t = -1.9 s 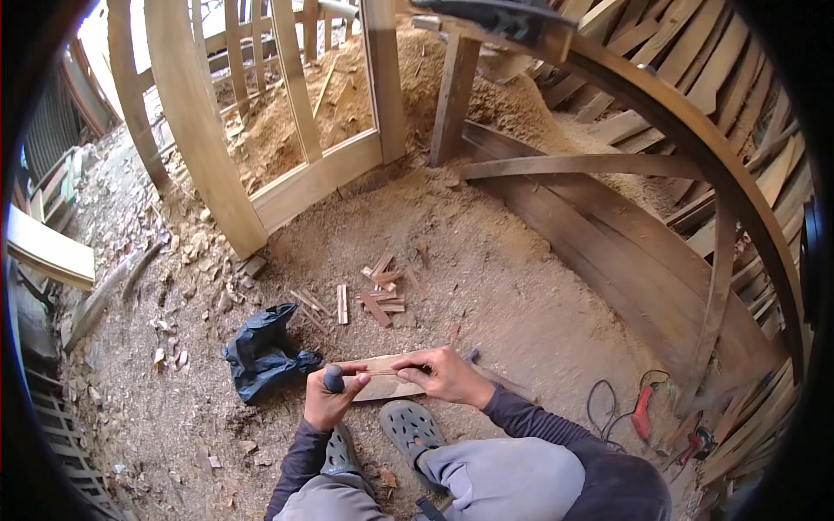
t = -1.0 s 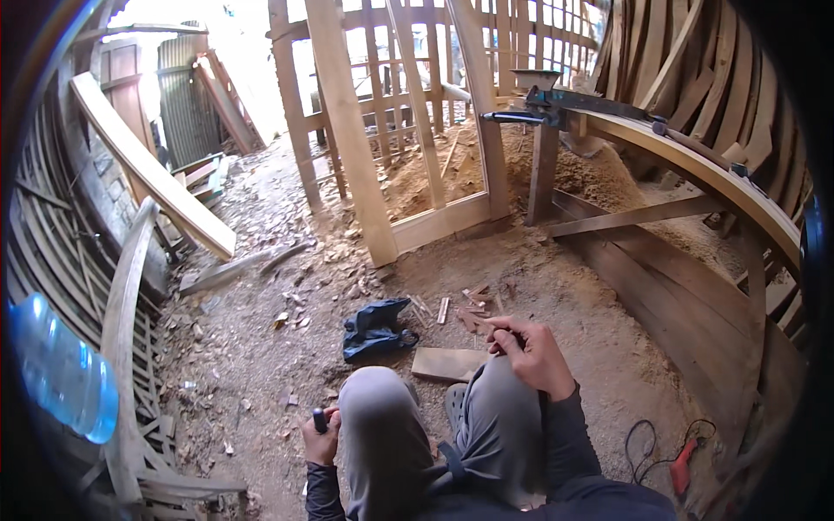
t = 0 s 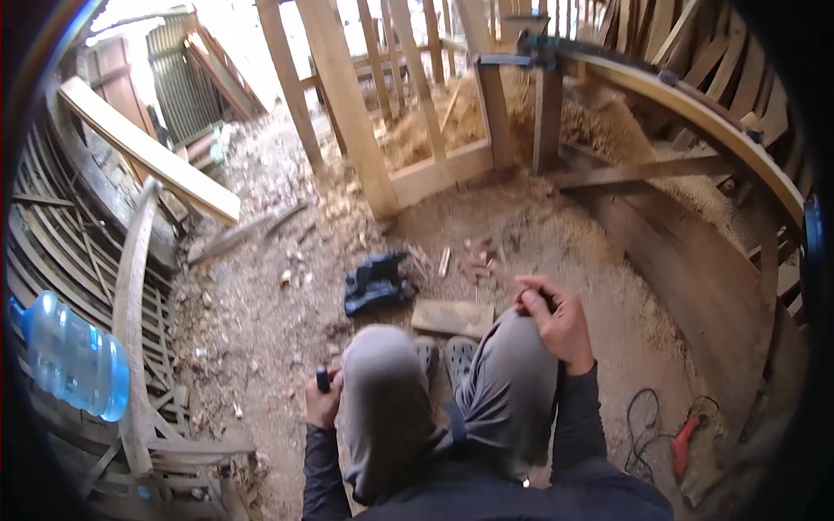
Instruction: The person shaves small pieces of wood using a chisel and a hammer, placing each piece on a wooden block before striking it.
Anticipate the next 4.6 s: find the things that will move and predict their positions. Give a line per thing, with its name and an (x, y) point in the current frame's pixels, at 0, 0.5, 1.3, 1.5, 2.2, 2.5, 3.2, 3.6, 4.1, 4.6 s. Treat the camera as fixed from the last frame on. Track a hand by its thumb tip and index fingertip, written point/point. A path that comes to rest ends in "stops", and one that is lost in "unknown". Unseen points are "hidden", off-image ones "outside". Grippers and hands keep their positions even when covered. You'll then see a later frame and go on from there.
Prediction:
blue-handled chisel: (323, 380) (343, 363) (368, 336) (370, 340) (372, 336) (398, 317) (422, 305) (417, 302) (412, 307) (435, 300)
thin wood stick: (508, 281) (512, 272) (423, 253) stops
pale grooved wood piece: (444, 262) (444, 262) (444, 262) (444, 262) (447, 259) (445, 286) (437, 300) (462, 268) (448, 258) (448, 258)
reddish-brown wood piece: hidden (477, 247) (477, 247) (477, 247) (477, 247) (477, 247) (477, 247) (477, 247) (484, 250) (451, 287)
left hand: (341, 374)/(340, 367) (363, 356)/(361, 358) (386, 330)/(383, 331) (387, 334)/(385, 336) (390, 331)/(387, 332) (416, 313)/(413, 312) (434, 301)/(431, 298) (433, 296)/(430, 292) (428, 302)/(426, 299) (442, 297)/(441, 282)
right hand: (529, 291)/(519, 282) (523, 283)/(521, 275) (424, 260)/(425, 260) (429, 253)/(432, 252) (449, 266)/(454, 251) (444, 298)/(449, 286) (446, 316)/(444, 308) (468, 278)/(470, 276) (491, 253)/(495, 251) (460, 287)/(452, 290)

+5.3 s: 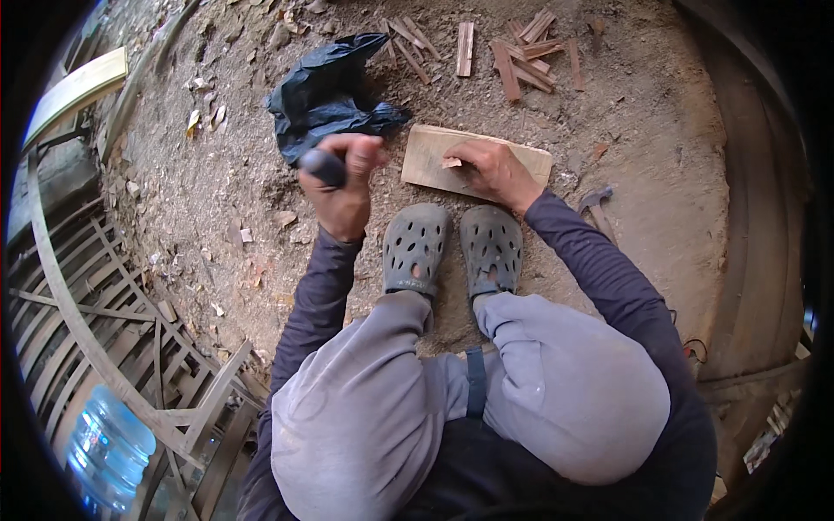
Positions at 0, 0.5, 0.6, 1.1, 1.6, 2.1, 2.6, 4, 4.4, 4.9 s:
blue-handled chisel: (326, 168) (358, 166) (361, 167) (387, 202) (400, 201) (436, 167) (438, 158) (358, 129) (368, 131) (427, 151)
claw hammer: (599, 215) (599, 215) (599, 215) (599, 215) (599, 215) (654, 267) (626, 326) (618, 238) (636, 256) (636, 256)
reddish-brown wood piece: (452, 163) (459, 166) (461, 166) (454, 162) (456, 167) (456, 167) (456, 167) (393, 120) (390, 120) (470, 150)
left hand: (366, 139)/(367, 141) (414, 135)/(393, 168) (418, 138)/(393, 169) (458, 179)/(410, 190) (479, 182)/(432, 195) (503, 156)/(456, 179) (494, 140)/(476, 160) (378, 135)/(360, 129) (385, 138)/(364, 128) (471, 176)/(455, 163)
right hand: (460, 164)/(451, 152) (468, 164)/(450, 150) (469, 164)/(451, 149) (464, 165)/(449, 151) (573, 195)/(585, 174) (620, 218)/(619, 209) (610, 312)/(625, 273) (610, 232)/(620, 218) (569, 171)/(585, 138) (475, 147)/(465, 147)

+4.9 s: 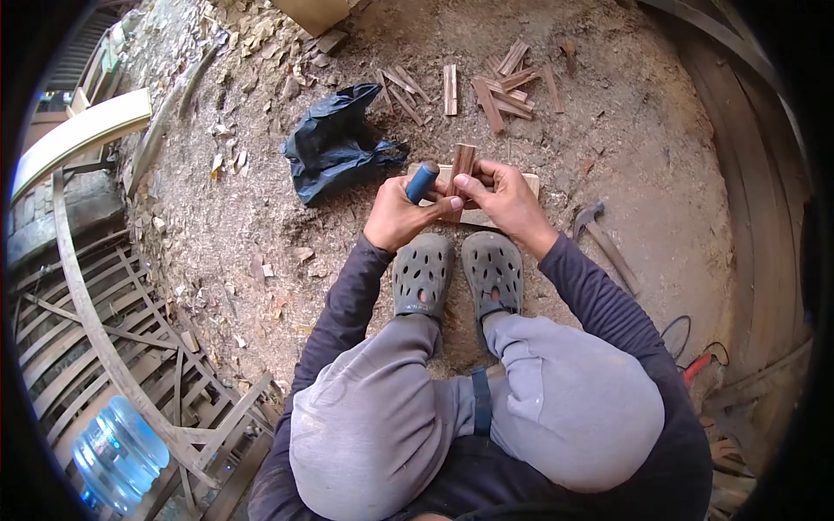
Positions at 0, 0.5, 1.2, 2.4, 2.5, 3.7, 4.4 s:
blue-handled chisel: (420, 184) (420, 186) (428, 197) (420, 193) (420, 193) (414, 159) (419, 163)
reddish-brown wood piece: (460, 180) (467, 190) (473, 189) (463, 197) (462, 197) (459, 176) (461, 191)
left hand: (459, 202)/(445, 192) (464, 210)/(457, 200) (465, 214)/(460, 213) (463, 206)/(457, 209) (462, 207)/(457, 209) (450, 165)/(437, 159) (457, 163)/(454, 162)
right hand: (459, 175)/(452, 177) (469, 183)/(459, 182) (477, 177)/(463, 175) (470, 182)/(453, 182) (470, 182)/(453, 181) (467, 203)/(469, 191) (469, 168)/(462, 168)

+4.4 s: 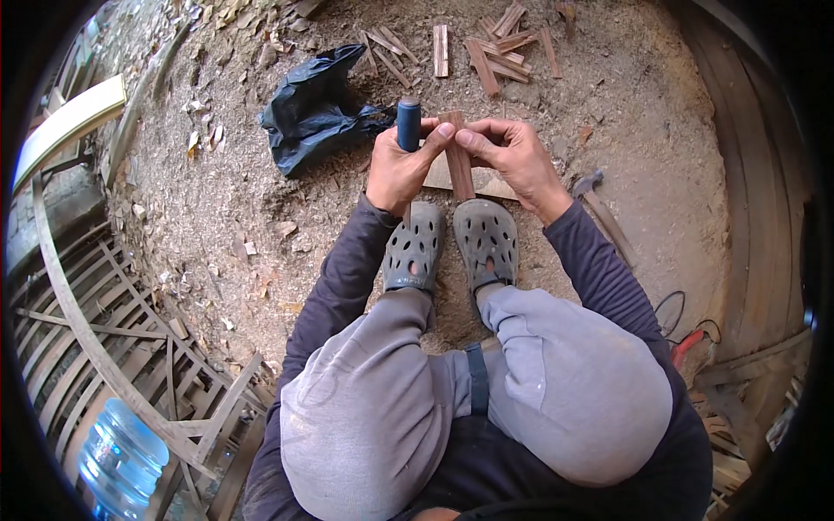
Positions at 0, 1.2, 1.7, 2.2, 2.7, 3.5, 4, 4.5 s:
blue-handled chisel: (408, 128) (360, 139) (373, 147) (330, 146) (395, 167) (415, 184) (441, 160) (441, 130)
claw hammer: (602, 214) (602, 214) (602, 214) (602, 214) (602, 214) (602, 214) (596, 200) (672, 217)
reddish-brown wood piece: (457, 156) (407, 166) (407, 155) (484, 173) (479, 173) (475, 184) stops
thin wood shaving: hidden (515, 140) (415, 44) stops
left hand: (450, 127)/(446, 126) (397, 135)/(397, 134) (408, 138)/(399, 138) (368, 109)/(384, 128) (453, 143)/(427, 173) (488, 169)/(456, 178) (494, 151)/(458, 171) (491, 122)/(466, 147)
right hand: (463, 132)/(455, 132) (526, 117)/(511, 117) (442, 136)/(441, 120) (469, 165)/(466, 154) (462, 163)/(459, 147) (533, 174)/(545, 147) (603, 213)/(613, 199) (682, 248)/(659, 208)

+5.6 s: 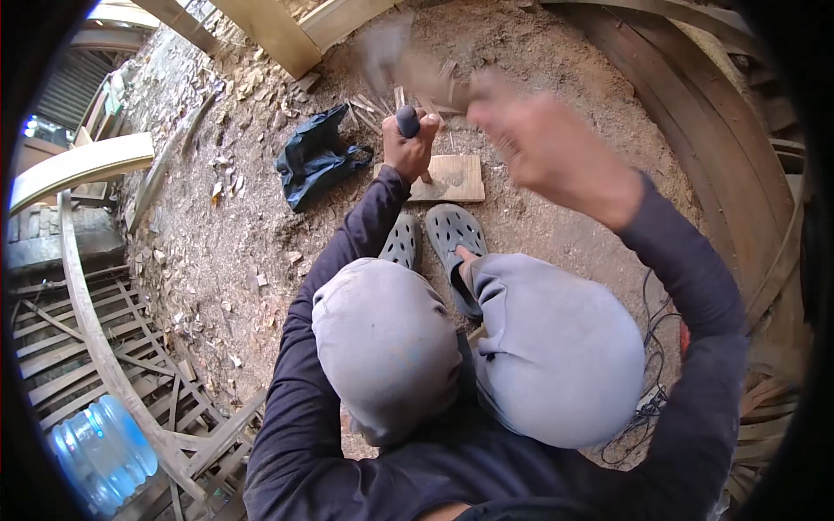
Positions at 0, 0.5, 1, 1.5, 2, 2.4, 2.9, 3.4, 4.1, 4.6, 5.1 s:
blue-handled chisel: (408, 124) (341, 148) (277, 227) (328, 207) (368, 182) (356, 204) (251, 311) (243, 317) (351, 184) (340, 216) (362, 221)
claw hammer: (437, 81) (578, 131) (540, 197) stops
reddish-brown wood piece: (426, 176) (426, 176) (426, 176) (453, 144) (405, 149) (392, 129) (368, 111) (368, 111) (368, 111) hidden hidden
narrow reddish wood stick: hidden hidden hidden (271, 296) (271, 296) (271, 296) (271, 296) (257, 306) (371, 165) (357, 111) (357, 111)
left hand: (436, 113)/(431, 132) (366, 129)/(361, 149) (292, 211)/(292, 229) (349, 197)/(343, 209) (399, 176)/(395, 173) (377, 203)/(366, 204) (272, 295)/(270, 302) (257, 301)/(261, 310) (377, 180)/(379, 179) (364, 206)/(363, 205) (381, 216)/(380, 213)
right hand: (489, 116)/(503, 121) (590, 153)/(589, 139) (534, 174)/(528, 157) (452, 135)/(454, 118) (406, 129)/(400, 119) (375, 117)/(378, 112) (482, 135)/(482, 123) (479, 147)/(476, 138) (388, 186)/(388, 182) (419, 116)/(423, 109) (404, 112)/(414, 113)

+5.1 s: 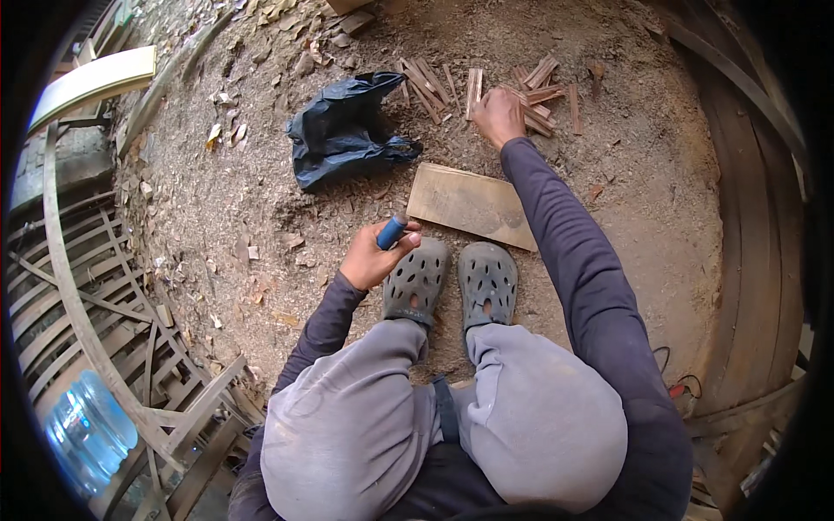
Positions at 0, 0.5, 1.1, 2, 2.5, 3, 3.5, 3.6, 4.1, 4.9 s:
blue-handled chisel: (390, 234) (388, 236) (419, 220) (446, 196) (420, 196) (383, 187) (401, 199) (402, 194) (461, 212) (469, 169)
claw hammer: (600, 292) (600, 292) (600, 292) (600, 292) (600, 292) (600, 292) (600, 292) (600, 292) (593, 281) (663, 362)
pale grooved wood piece: (474, 91) (474, 91) (476, 209) (477, 202) (469, 200) (459, 195) (461, 198) (459, 195) hidden hidden
flat reddish wood strip: (511, 96) (501, 93) (512, 119) stops
left hand: (415, 237)/(413, 228) (414, 240)/(411, 231) (449, 220)/(440, 189) (477, 204)/(469, 183) (459, 193)/(454, 169) (437, 164)/(411, 195) (459, 197)/(418, 199) (467, 197)/(427, 198) (506, 214)/(471, 218) (517, 174)/(484, 191)
right hand: (475, 98)/(487, 103) (472, 99)/(489, 87) (488, 203)/(475, 191) (470, 202)/(484, 188) (459, 199)/(460, 188) (456, 197)/(452, 184) (456, 198)/(454, 186) (455, 194)/(453, 183) (581, 276)/(597, 254) (671, 321)/(650, 287)

